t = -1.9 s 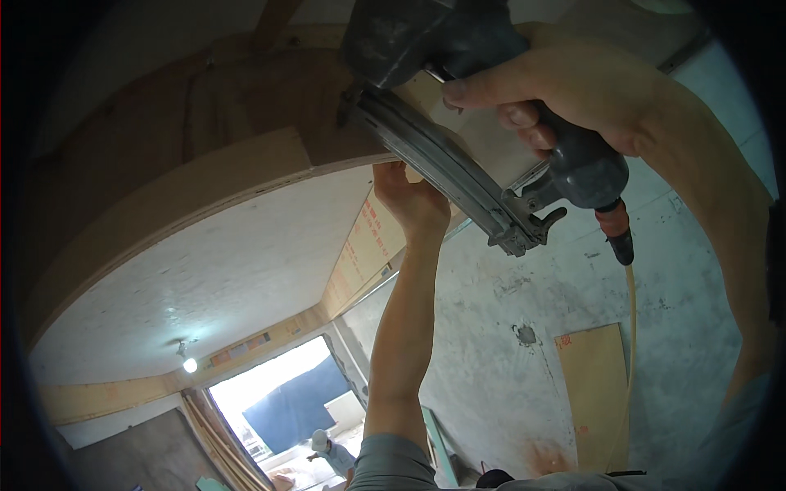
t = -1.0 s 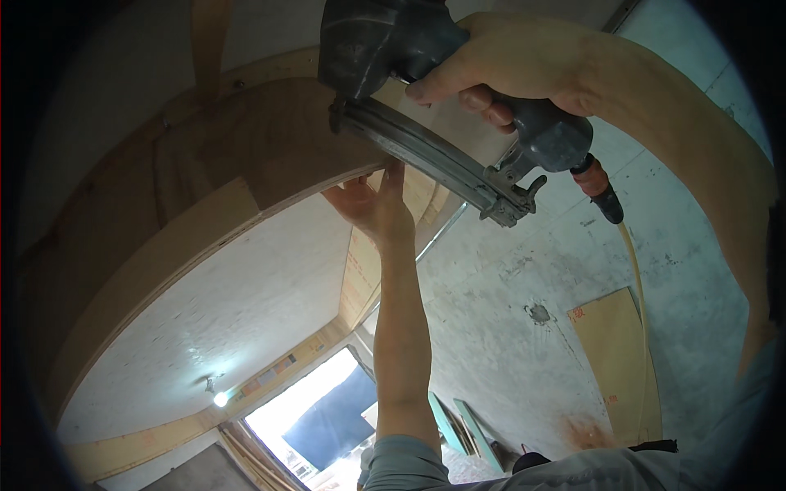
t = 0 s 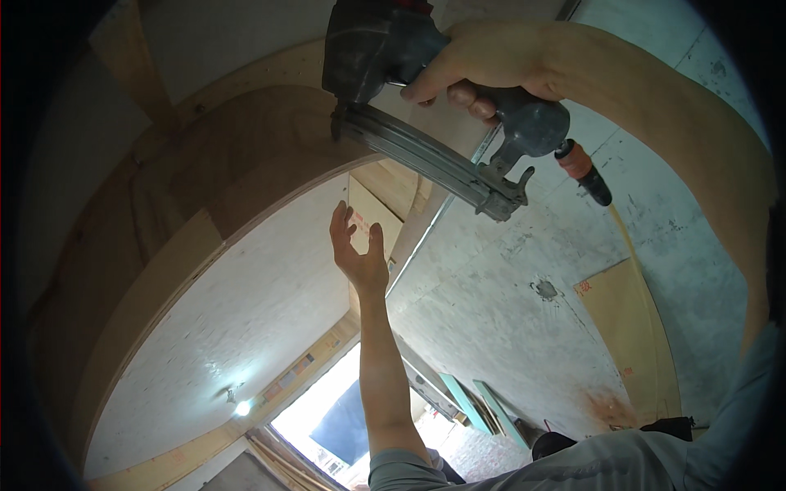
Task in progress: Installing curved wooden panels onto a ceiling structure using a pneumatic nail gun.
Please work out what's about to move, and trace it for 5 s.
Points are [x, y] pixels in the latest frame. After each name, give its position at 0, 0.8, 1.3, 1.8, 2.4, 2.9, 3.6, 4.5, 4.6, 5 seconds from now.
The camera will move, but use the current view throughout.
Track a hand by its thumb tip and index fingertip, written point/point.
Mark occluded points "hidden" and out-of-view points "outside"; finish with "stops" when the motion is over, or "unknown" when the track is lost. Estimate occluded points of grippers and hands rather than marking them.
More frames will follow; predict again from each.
dark gray pneumatic nail gun: [430, 83] [458, 89] [470, 95] [478, 100] [485, 108] [482, 114] [358, 81] [322, 100] [315, 99] [270, 121]
left hand: [377, 223]/[342, 204] [305, 166]/[325, 194] [300, 163]/[325, 205] [296, 167]/[321, 208] [288, 173]/[313, 206] [284, 179]/[308, 211] [407, 161]/[363, 154] [361, 161]/[374, 147] [367, 155]/[380, 145] [402, 142]/[393, 145]
right hand: [413, 102]/[434, 104] [441, 105]/[453, 109] [455, 108]/[463, 113] [462, 111]/[468, 117] [469, 118]/[475, 126] [468, 121]/[473, 130] [353, 109]/[404, 104] [310, 133]/[357, 129] [303, 130]/[351, 127] [269, 159]/[317, 155]

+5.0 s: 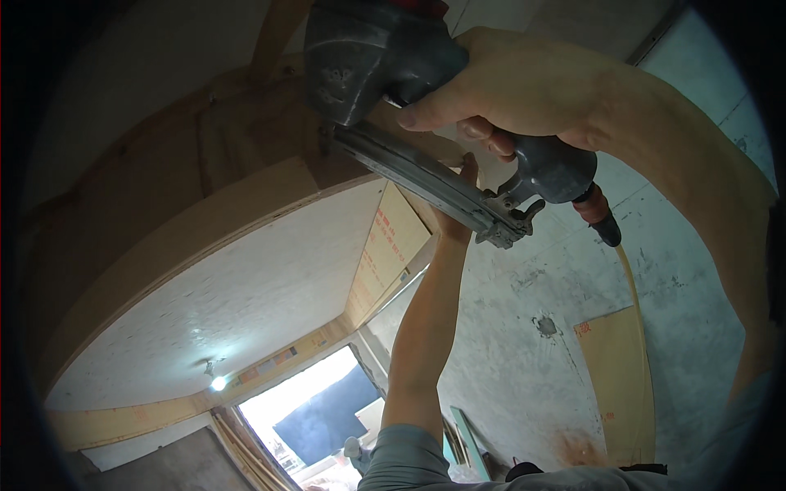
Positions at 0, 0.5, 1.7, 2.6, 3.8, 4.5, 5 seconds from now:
dark gray pneumatic nail gun: [432, 101] [444, 92] [520, 115] [654, 307] [626, 337] [595, 353] [589, 357]
left hand: [469, 158]/[458, 159] [478, 157]/[459, 159] [481, 157]/[454, 142] [365, 180]/[285, 187] [338, 147]/[256, 127] [348, 199]/[315, 140] [150, 227]/[138, 188]
right hand: [416, 129]/[464, 141] [415, 125]/[460, 131] [524, 154]/[544, 160] [646, 321]/[656, 317] [620, 346]/[624, 338] [597, 367]/[598, 355] [589, 368]/[593, 359]

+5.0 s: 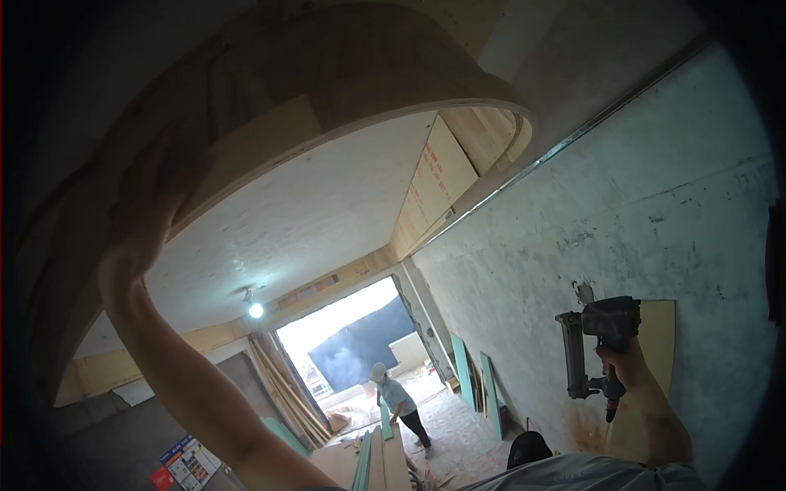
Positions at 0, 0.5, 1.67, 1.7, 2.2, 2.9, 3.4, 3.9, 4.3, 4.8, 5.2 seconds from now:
dark gray pneumatic nail gun: [602, 340] [620, 348] outside outside [618, 488] outside outside outside outside outside outside
left hand: [183, 177]/[174, 148] [364, 290]/[367, 289] [636, 443]/[649, 441] [631, 445]/[644, 444] [607, 408]/[616, 409] [594, 330]/[596, 319] [533, 211]/[523, 200] [329, 108]/[324, 107] [460, 69]/[430, 65] [520, 112]/[481, 101] [476, 78]/[440, 80]
right hand: [598, 352]/[605, 344] [613, 361]/[618, 357] outside outside [625, 486]/[613, 487] outside outside outside outside outside outside

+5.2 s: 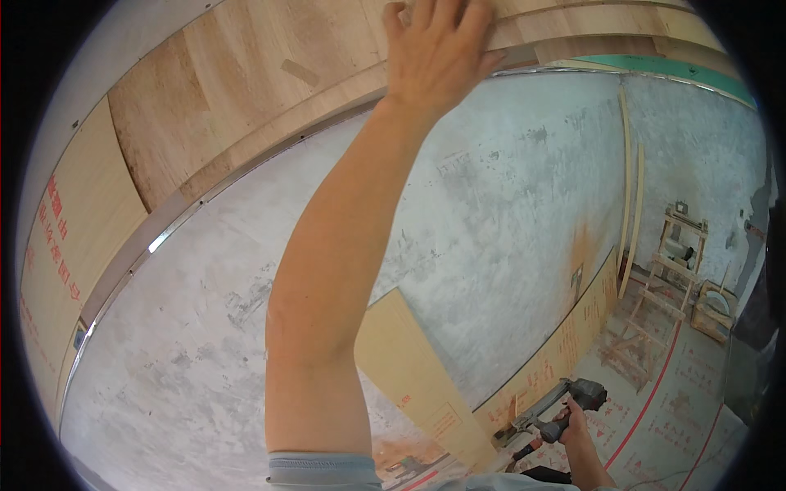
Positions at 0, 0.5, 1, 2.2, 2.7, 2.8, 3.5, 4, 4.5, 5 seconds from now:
dark gray pneumatic nail gun: [569, 405] [566, 407] [558, 401] [562, 412] [557, 407] [554, 403] [545, 398] [542, 408] [538, 416] [584, 376]
left hand: [488, 41]/[475, 9] [293, 135]/[274, 94] [309, 105]/[293, 71] [214, 177]/[189, 144] [221, 131]/[181, 84] [242, 95]/[195, 60] [218, 112]/[189, 77] [249, 155]/[214, 106] [291, 131]/[264, 88] [281, 150]/[246, 109]
right hand: [570, 397]/[568, 404] [570, 399]/[568, 406] [559, 394]/[557, 401] [564, 402]/[562, 409] [558, 401]/[555, 408] [554, 399]/[552, 406] [545, 396]/[545, 402] [544, 403]/[544, 410] [536, 415]/[538, 421] [580, 378]/[582, 381]

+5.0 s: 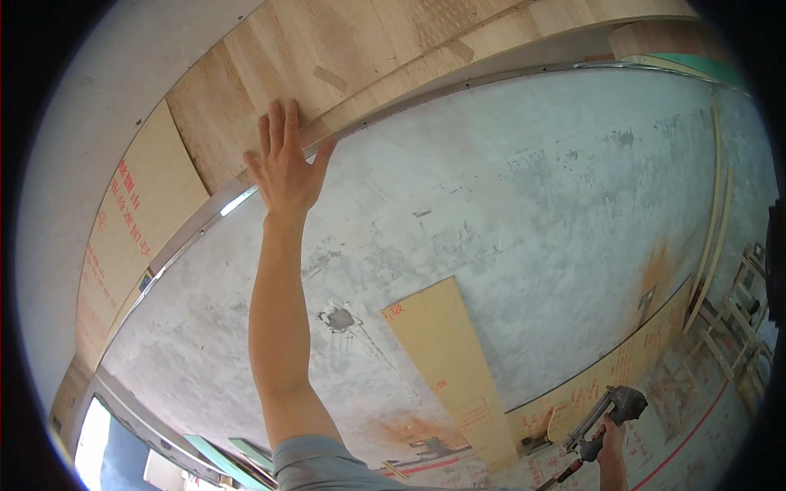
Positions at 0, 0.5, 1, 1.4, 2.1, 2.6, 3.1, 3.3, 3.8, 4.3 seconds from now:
dark gray pneumatic nail gun: [610, 415] [569, 420] [588, 437] [573, 472] [600, 472] [612, 461] [615, 471] [619, 472] [622, 460] [651, 375]
left hand: [330, 140]/[291, 103] [347, 127]/[300, 83] [356, 108]/[316, 67] [365, 18]/[312, 9] [274, 22]/[354, 13] [260, 152]/[460, 47] [522, 60]/[505, 6] [519, 67]/outside [522, 85]/outside [588, 404]/[587, 399]
right hand: [606, 416]/[607, 419] [564, 425]/[566, 429] [584, 450]/[593, 446] [572, 488]/outside [599, 485]/[603, 483] [611, 480]/[619, 472] [616, 486]/[622, 481] [618, 488]/[624, 483] [623, 477]/[630, 471] [642, 389]/[644, 387]

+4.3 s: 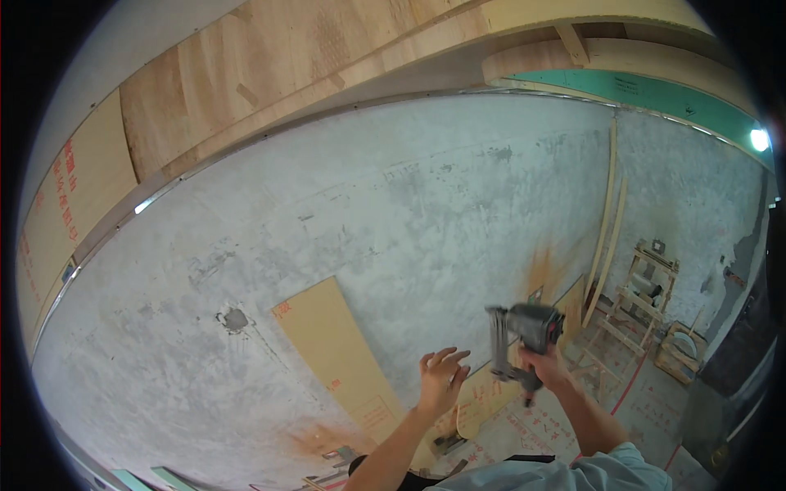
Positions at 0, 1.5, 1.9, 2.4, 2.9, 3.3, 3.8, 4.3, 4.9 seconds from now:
dark gray pneumatic nail gun: [524, 340] [521, 363] [499, 385] [387, 466] [397, 472] [401, 472] stops
left hand: [464, 369]/[461, 363] [420, 436]/[415, 427] [340, 453]/[353, 456] outside outside outside outside outside outside
right hand: [518, 353]/[520, 352] [514, 365]/[514, 370] [493, 400]/[499, 396] [396, 464]/[396, 459] [399, 471]/[397, 462] [404, 472]/[398, 463] stops

